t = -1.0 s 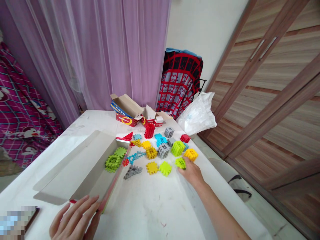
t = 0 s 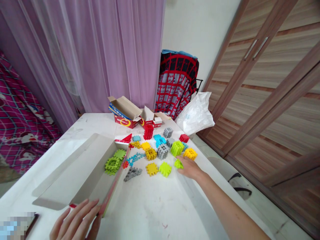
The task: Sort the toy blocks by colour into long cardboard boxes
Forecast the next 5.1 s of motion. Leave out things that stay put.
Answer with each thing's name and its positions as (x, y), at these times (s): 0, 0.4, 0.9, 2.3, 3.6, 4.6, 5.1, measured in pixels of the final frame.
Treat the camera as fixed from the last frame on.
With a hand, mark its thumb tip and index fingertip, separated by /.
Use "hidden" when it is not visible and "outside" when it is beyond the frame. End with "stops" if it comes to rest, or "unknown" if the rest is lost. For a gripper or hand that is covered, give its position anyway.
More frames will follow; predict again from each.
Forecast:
small stack of lime green blocks: (178, 164) (182, 164) (117, 162) (101, 190) stops
right hand: (181, 170)/(177, 158) (182, 169)/(178, 159) (120, 172)/(115, 156) (115, 166)/(113, 170) (166, 176)/(163, 161) (164, 175)/(162, 168) (170, 174)/(170, 167)

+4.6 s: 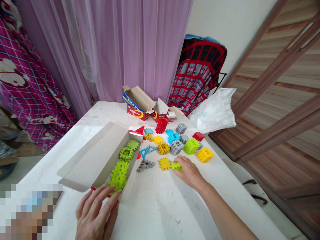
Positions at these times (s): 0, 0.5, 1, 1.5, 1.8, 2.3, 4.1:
flat lime green block stack: (177, 166) (181, 168) (180, 170) (168, 162) (126, 164) (122, 163) (119, 168)
left hand: (112, 200)/(119, 193) (113, 200)/(119, 193) (112, 201)/(120, 193) (107, 204)/(114, 198) (103, 205)/(111, 200) (104, 204)/(113, 201) (110, 200)/(115, 196)
right hand: (176, 170)/(173, 164) (182, 171)/(182, 163) (181, 175)/(179, 163) (166, 170)/(164, 154) (126, 175)/(123, 156) (115, 178)/(118, 158) (190, 146)/(191, 139)

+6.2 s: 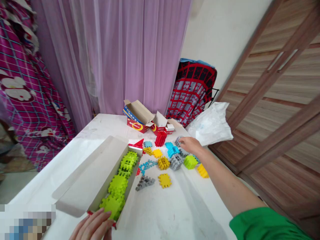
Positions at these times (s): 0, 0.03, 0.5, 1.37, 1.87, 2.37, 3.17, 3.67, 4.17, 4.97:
lime green block stack: (190, 161) (190, 161) (189, 161) (142, 159) (124, 168) (124, 169) (124, 173) stops
lime green block stack: hidden hidden hidden (189, 164) (189, 164) (189, 164) (189, 164) (189, 163) (188, 161) (117, 183)
right hand: (182, 145)/(178, 143) (184, 147)/(180, 145) (188, 163)/(189, 155) (142, 167)/(137, 153) (122, 179)/(118, 162) (121, 181)/(118, 164) (151, 165)/(147, 163) (191, 162)/(191, 158) (189, 164)/(190, 159) (118, 193)/(118, 176)

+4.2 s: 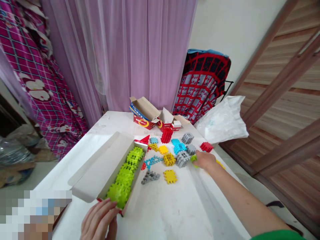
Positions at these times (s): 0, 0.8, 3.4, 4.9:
lime green block stack: (194, 158) (122, 176) (122, 182) (122, 182)
thin lime green block stack: hidden (191, 164) (186, 150) (134, 149)
right hand: (195, 161)/(196, 156) (123, 185)/(123, 169) (186, 156)/(187, 147) (137, 152)/(135, 144)

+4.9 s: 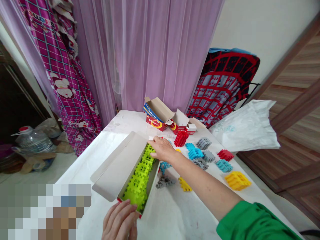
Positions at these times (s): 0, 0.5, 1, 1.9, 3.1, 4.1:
lime green block stack: (138, 183) (138, 183) (138, 183) (138, 183) (138, 183) (126, 182)
thin lime green block stack: (150, 151) (149, 152) (149, 151) (147, 153) (150, 155) (151, 162)
right hand: (152, 155)/(150, 146) (151, 154)/(151, 152) (152, 153)/(151, 151) (153, 160)/(150, 161) (163, 150)/(160, 150) (170, 165)/(160, 156)

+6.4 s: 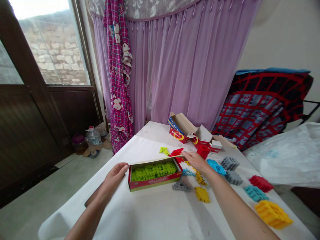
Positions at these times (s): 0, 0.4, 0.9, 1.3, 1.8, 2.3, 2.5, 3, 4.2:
left hand: (130, 164)/(129, 166) (130, 166)/(130, 166) (128, 159)/(127, 155) (129, 162)/(127, 158) (125, 163)/(128, 164) (131, 180)/(129, 170) (132, 181)/(131, 165) (135, 182)/(130, 160) (133, 171)/(137, 160)
right hand: (180, 151)/(180, 159) (178, 157)/(178, 162) (175, 147)/(175, 152) (176, 148)/(176, 156) (178, 165)/(175, 163) (179, 173)/(177, 164) (179, 175)/(175, 161) (178, 178)/(171, 159) (176, 172)/(172, 161)

